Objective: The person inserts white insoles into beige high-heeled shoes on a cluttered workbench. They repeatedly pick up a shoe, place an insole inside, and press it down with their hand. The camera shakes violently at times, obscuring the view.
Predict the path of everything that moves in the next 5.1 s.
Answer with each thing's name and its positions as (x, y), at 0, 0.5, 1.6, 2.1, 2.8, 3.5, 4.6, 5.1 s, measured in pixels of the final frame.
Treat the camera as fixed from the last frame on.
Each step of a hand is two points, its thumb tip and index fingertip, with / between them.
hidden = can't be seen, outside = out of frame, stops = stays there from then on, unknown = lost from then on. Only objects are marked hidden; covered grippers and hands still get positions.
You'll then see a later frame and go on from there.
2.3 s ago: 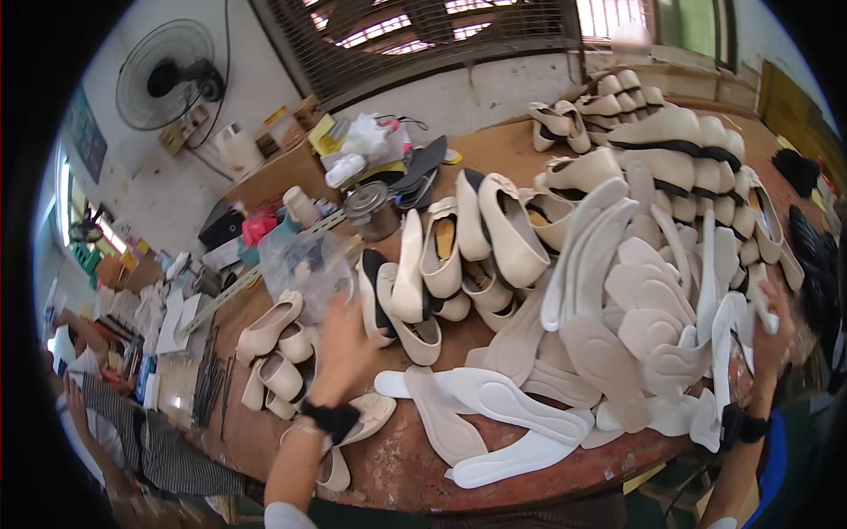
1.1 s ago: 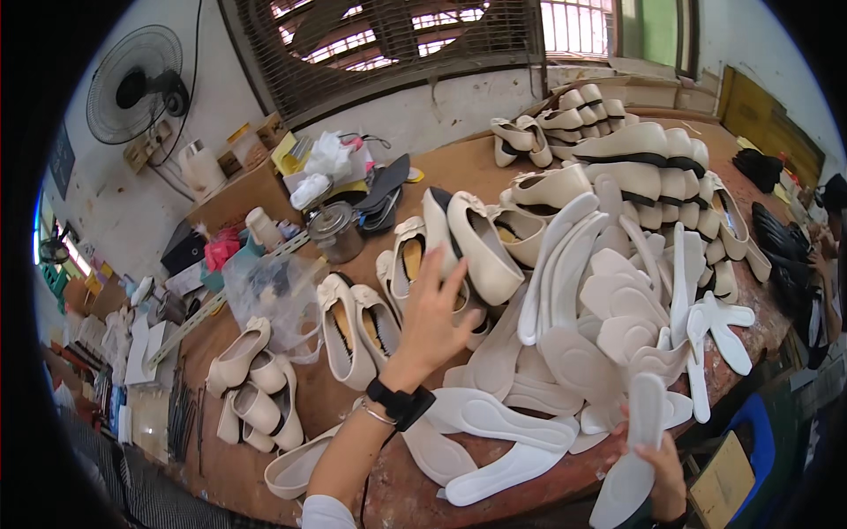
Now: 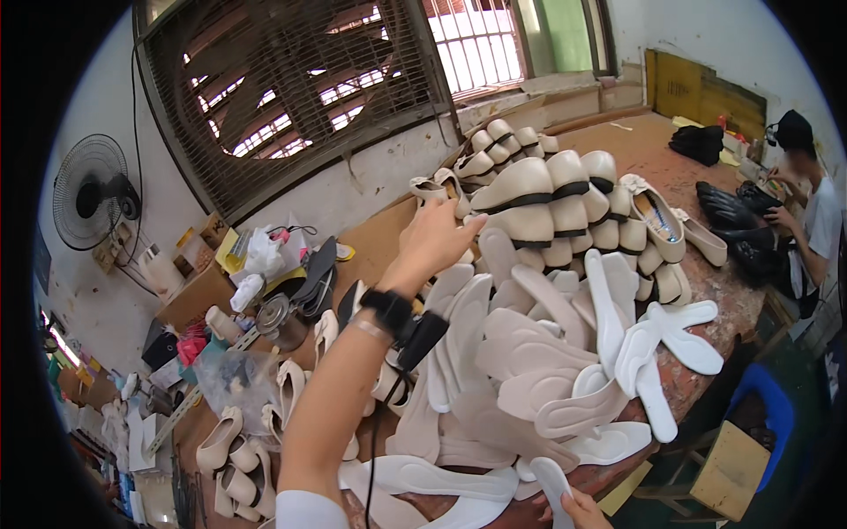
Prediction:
beige shoe with flower: (409, 279) (385, 296) outside outside outside (463, 520) (472, 490) (476, 489)
white and beige insole: (556, 492) (567, 492) outside outside (428, 528) outside hidden hidden
left hand: (478, 224)/(453, 208) (371, 357)/(368, 349) outside outside outside outside outside outside
right hand: (564, 495)/(546, 506) (578, 486)/(557, 506) outside outside (432, 527)/(422, 510) outside/(464, 513) (456, 528)/(463, 509) (441, 513)/(448, 493)

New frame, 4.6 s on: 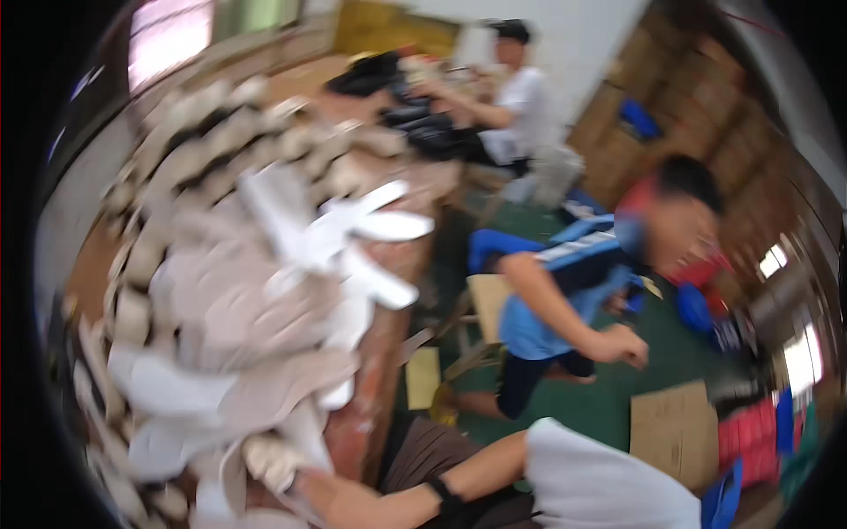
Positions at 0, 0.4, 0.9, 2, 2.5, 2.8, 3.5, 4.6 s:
beige shoe with flower: (275, 466) (259, 459) (255, 468) hidden hidden hidden hidden hidden
white and beige insole: hidden (378, 232) (378, 232) (378, 232) (378, 232) (378, 232) (366, 222) (400, 245)
beige padded insole: (291, 386) (291, 386) (291, 386) (228, 459) (273, 460) stops
left hand: (397, 527)/(371, 518) outside/(354, 524) outside/(355, 522) unknown
right hand: (317, 513)/(299, 492) (289, 510)/(273, 488) (294, 511)/(280, 492) (254, 434)/(218, 414) (313, 379)/(296, 348) (345, 289)/(336, 259) (340, 241)/(335, 225) (406, 217)/(376, 197)

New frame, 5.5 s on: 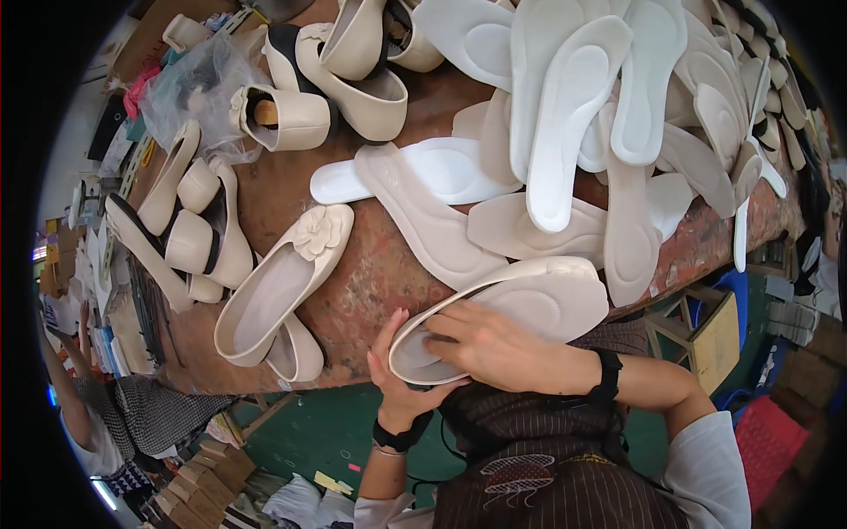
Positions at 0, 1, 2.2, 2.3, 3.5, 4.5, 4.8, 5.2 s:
beige shoe with flower: (282, 119) (282, 119) (282, 119) (282, 119) (282, 119) (476, 298) (487, 287) (498, 289)
beige shoe with flower: (483, 311) (523, 304) (527, 264) (525, 262) (143, 196) (143, 196) hidden hidden
white and beige insole: (510, 315) (538, 303) hidden hidden (144, 210) (144, 210) hidden hidden
white and beige insole: (768, 169) (768, 169) (768, 169) (768, 169) (759, 186) (576, 297) (523, 296) (518, 301)
left hand: (471, 378)/(366, 352) (516, 387)/(509, 352) (543, 387)/(532, 375) (542, 389)/(531, 377) (251, 140)/(227, 137) (463, 358)/(422, 327) (475, 365)/(370, 336) (468, 365)/(405, 305)
right hand: (459, 367)/(436, 347) (558, 254)/(569, 192) (530, 307)/(530, 256) (525, 299)/(526, 249) (754, 176)/(764, 186) (544, 339)/(520, 296) (471, 349)/(455, 330) (457, 361)/(433, 348)

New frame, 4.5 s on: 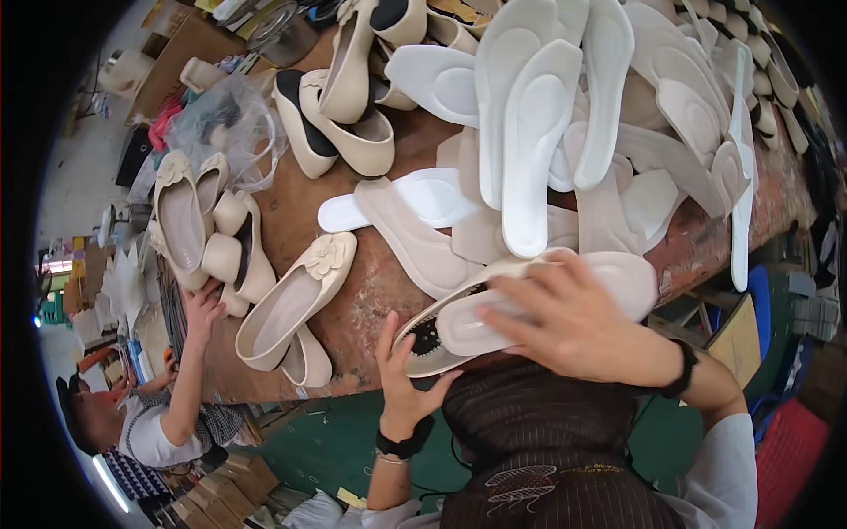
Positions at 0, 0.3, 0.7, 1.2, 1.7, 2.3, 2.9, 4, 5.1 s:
beige shoe with flower: (463, 311) (472, 300) (483, 303) (493, 306) (546, 289) (543, 279) (547, 281) hidden hidden
white and beige insole: (543, 304) (499, 305) (496, 311) (506, 304) (558, 352) (534, 324) hidden hidden hidden
left hand: (457, 367)/(416, 337) (469, 374)/(368, 343) (460, 373)/(401, 318) (469, 370)/(430, 339) (553, 399)/(543, 387) (563, 387)/(549, 369) (561, 393)/(553, 368) (208, 233)/(190, 227) (352, 105)/(338, 100)
right hand: (521, 346)/(492, 306) (461, 358)/(447, 341) (452, 370)/(431, 358) (503, 339)/(485, 321) (561, 373)/(547, 341) (544, 301)/(542, 257) (533, 292)/(528, 250) (740, 144)/(744, 139) (768, 118)/(772, 116)

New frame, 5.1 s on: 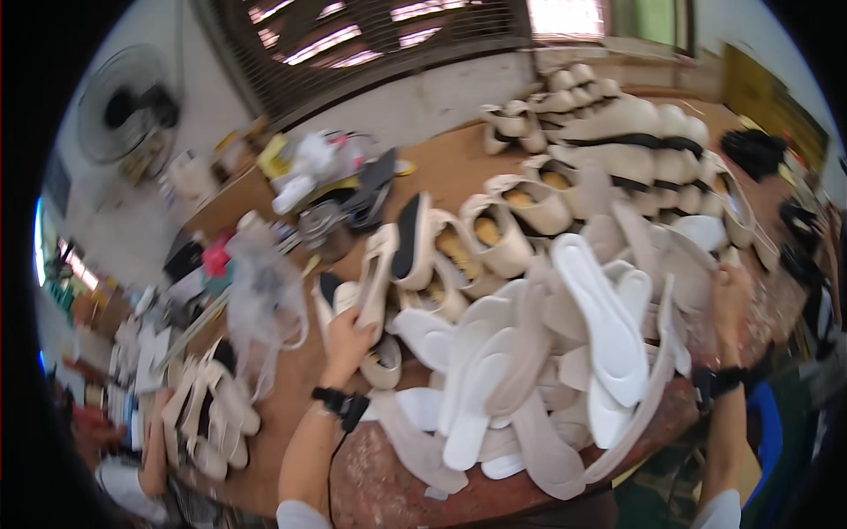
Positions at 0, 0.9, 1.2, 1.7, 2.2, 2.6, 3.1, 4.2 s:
beige shoe with flower: (375, 280) (435, 498) (412, 510) (423, 494) (433, 495) (429, 493) (469, 476) (479, 472)
white and beige insole: (701, 238) (467, 446) (444, 488) (442, 498) (453, 500) (442, 496) (474, 505) hidden
left hand: (373, 324)/(363, 316) outside/(388, 517) outside/(363, 498) outside/(342, 509) outside/(366, 495) (393, 523)/(374, 507) outside/(489, 524) outside
right hand: (723, 267)/(727, 262) (475, 485)/(480, 402) (456, 512)/(425, 473) (421, 525)/(408, 511) outside/(390, 526) (424, 525)/(413, 510) (489, 521)/(483, 512) (467, 491)/(469, 468)

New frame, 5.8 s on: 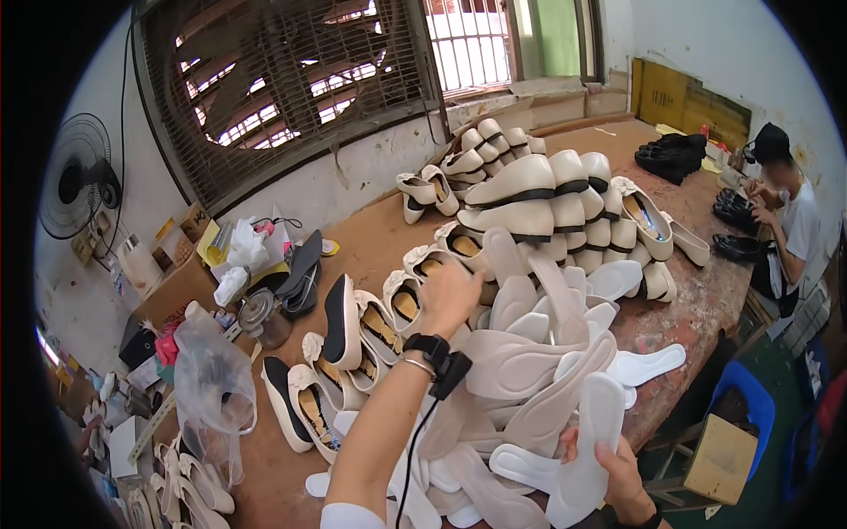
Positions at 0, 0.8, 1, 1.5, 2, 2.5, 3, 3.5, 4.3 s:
beige shoe with flower: (430, 264) outside outside outside outside (444, 504) (443, 503) (435, 503) (428, 499)
white and beige insole: (589, 450) (444, 521) (413, 528) outside outside outside (434, 512) hidden hidden
left hand: (481, 280)/(450, 269) outside outside outside outside outside outside outside outside
right hand: (601, 442)/(571, 434) outside outside outside outside outside (450, 526)/(436, 493) (449, 520)/(435, 490) (423, 494)/(413, 477)

